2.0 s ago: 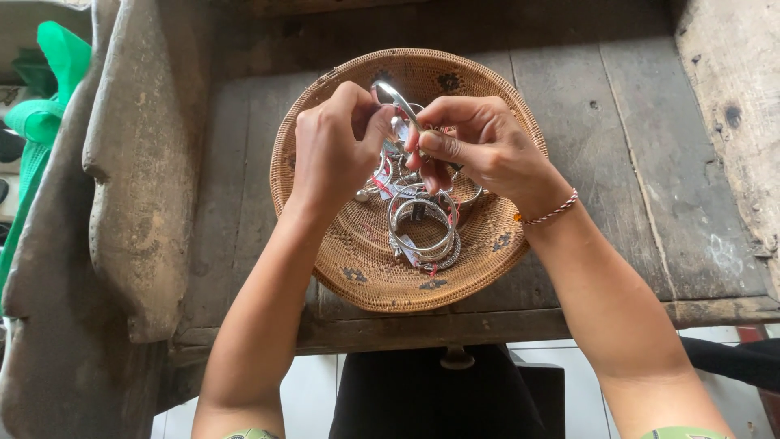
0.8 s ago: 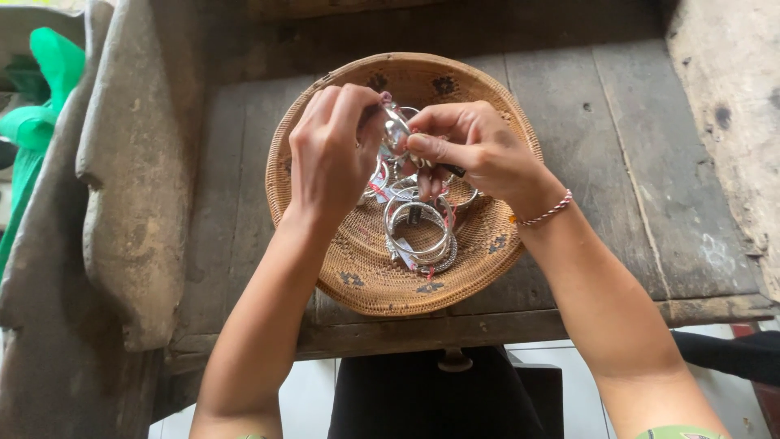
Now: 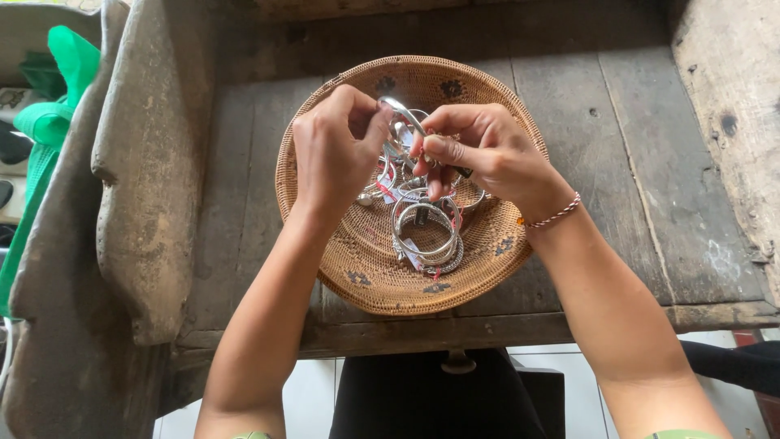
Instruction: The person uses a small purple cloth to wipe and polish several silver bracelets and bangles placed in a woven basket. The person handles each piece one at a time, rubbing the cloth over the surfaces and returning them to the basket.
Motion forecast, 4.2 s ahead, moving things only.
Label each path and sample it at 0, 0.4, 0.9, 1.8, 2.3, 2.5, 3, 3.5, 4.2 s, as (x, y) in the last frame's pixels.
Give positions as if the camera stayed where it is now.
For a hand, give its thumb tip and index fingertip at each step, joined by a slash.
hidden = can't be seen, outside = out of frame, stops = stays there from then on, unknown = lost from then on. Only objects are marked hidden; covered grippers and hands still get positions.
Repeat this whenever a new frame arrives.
smooth wide silver bangle: (403, 122) (403, 125) (408, 103) (412, 105) (415, 128) (409, 124) (411, 113) (409, 124) (409, 115)
small purple cloth: (386, 99) (383, 97) (401, 125) (396, 118) (407, 101) (384, 99) (398, 117) (388, 96) (379, 96)
left hand: (383, 112)/(375, 114) (382, 106)/(373, 110) (411, 136)/(398, 139) (413, 141)/(399, 140) (404, 107)/(401, 104) (388, 105)/(377, 108) (407, 122)/(384, 132) (388, 104)/(390, 97) (386, 105)/(378, 107)
right hand: (425, 144)/(415, 152) (421, 153)/(412, 153) (436, 137)/(426, 146) (441, 143)/(428, 151) (423, 145)/(420, 155) (433, 153)/(422, 161) (437, 148)/(424, 154) (426, 147)/(417, 150) (435, 142)/(425, 150)

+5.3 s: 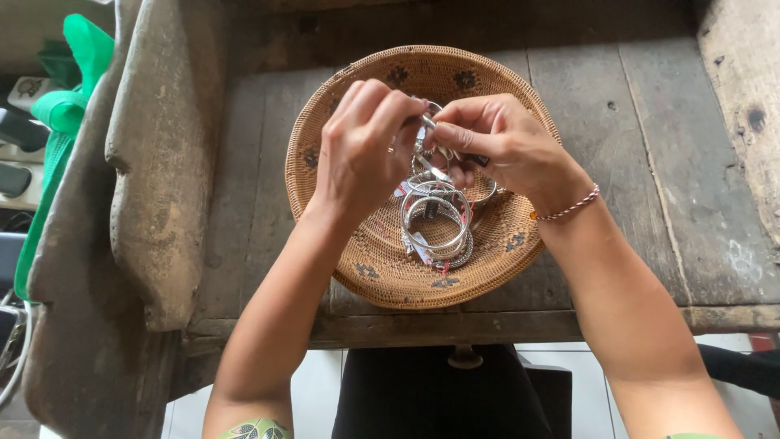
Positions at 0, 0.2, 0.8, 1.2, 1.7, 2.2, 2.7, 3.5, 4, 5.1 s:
smooth wide silver bangle: (425, 129) (420, 116) (411, 101) (422, 128) (425, 124) (430, 121) (432, 125) (422, 134) (427, 138) (410, 129)
small purple cloth: (419, 104) (390, 100) (365, 84) (394, 81) (395, 94) (399, 79) (397, 90) (405, 89) (411, 87) (401, 82)
left hand: (416, 113)/(419, 111) (406, 102)/(390, 108) (383, 84)/(372, 98) (393, 86)/(394, 93) (399, 102)/(396, 106) (397, 87)/(393, 93) (395, 98)/(396, 107) (423, 113)/(408, 118) (406, 96)/(417, 98) (399, 90)/(400, 85)
right hand: (438, 128)/(429, 142) (447, 138)/(436, 144) (457, 129)/(432, 96) (422, 133)/(422, 158) (427, 138)/(435, 166) (423, 140)/(437, 170) (422, 147)/(440, 175) (429, 140)/(431, 167) (439, 141)/(461, 175) (424, 145)/(441, 173)

